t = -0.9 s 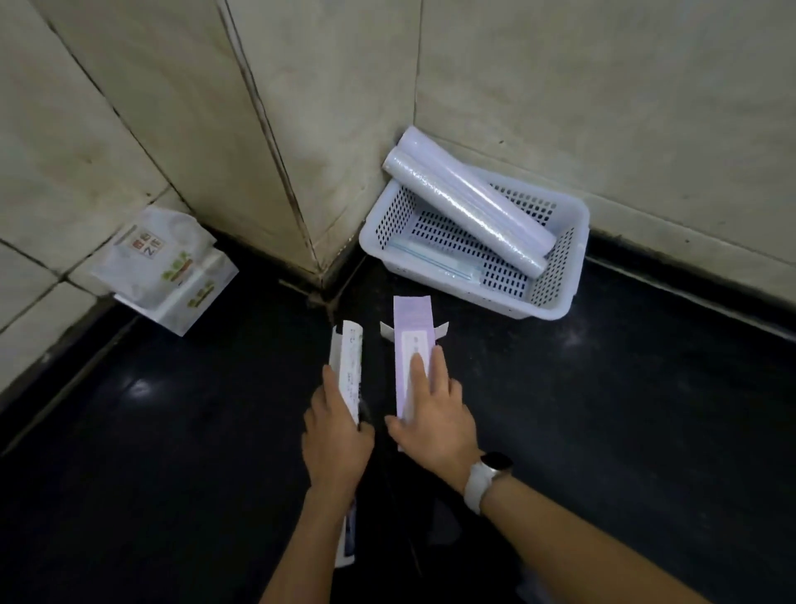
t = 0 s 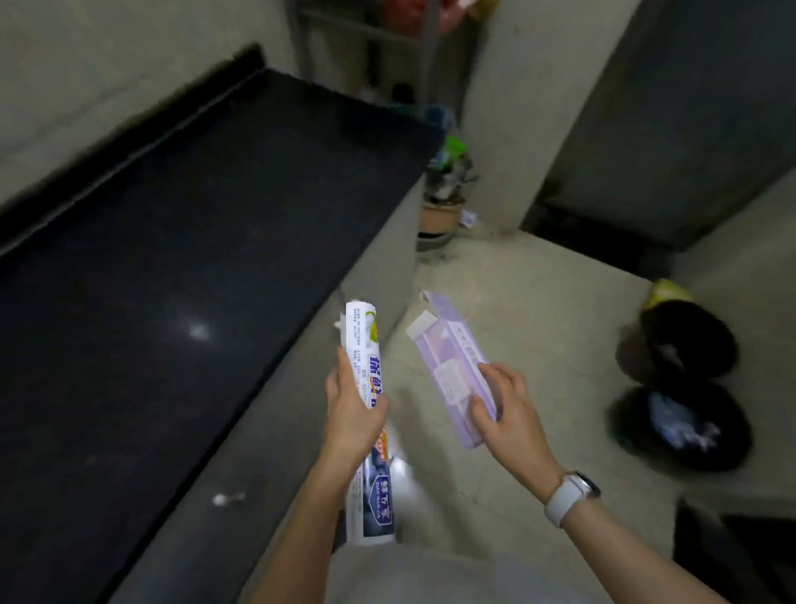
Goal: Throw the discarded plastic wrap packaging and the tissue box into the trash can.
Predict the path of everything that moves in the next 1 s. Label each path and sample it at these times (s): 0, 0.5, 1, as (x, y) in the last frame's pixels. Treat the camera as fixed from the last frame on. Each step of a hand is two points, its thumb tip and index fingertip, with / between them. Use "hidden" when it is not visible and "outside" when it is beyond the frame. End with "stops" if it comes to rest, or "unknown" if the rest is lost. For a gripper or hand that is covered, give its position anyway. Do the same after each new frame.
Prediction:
white and blue plastic wrap packaging tube: (368, 423) (645, 360) (720, 380)
light purple tissue box: (455, 371) (732, 412) (752, 421)
left hand: (381, 396)/(346, 343) (679, 348)/(660, 340) (747, 383)/(743, 377)
right hand: (472, 397)/(476, 365) (748, 419)/(746, 423) (764, 425)/(757, 428)

